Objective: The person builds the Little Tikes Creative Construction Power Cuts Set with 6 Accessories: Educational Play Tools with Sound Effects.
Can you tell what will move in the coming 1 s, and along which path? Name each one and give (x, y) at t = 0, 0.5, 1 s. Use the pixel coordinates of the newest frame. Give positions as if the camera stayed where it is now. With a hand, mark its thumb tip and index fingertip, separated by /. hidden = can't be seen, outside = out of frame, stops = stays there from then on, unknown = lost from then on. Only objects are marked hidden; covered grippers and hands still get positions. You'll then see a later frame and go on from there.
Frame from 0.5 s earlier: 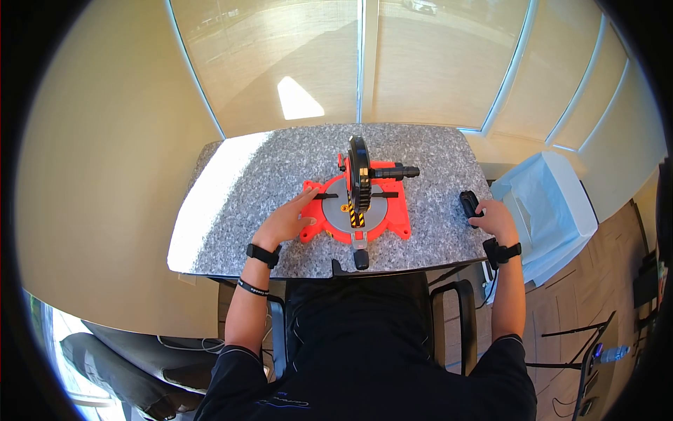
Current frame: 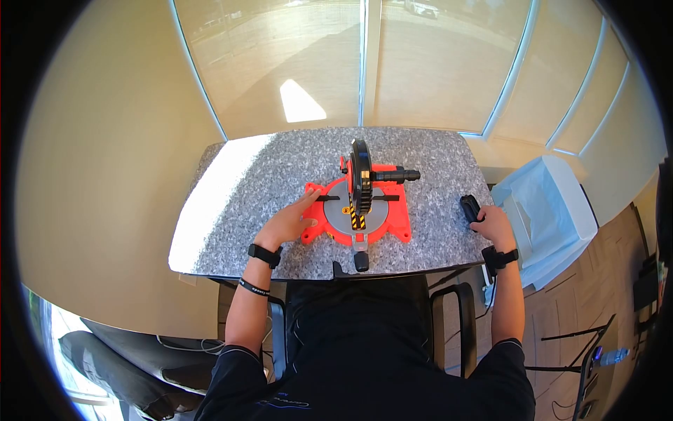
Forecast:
black plastic toy saw attachment: (471, 209) (462, 206) (418, 226)
right hand: (472, 224)/(482, 218) (472, 221)/(477, 212) (441, 242)/(442, 227)

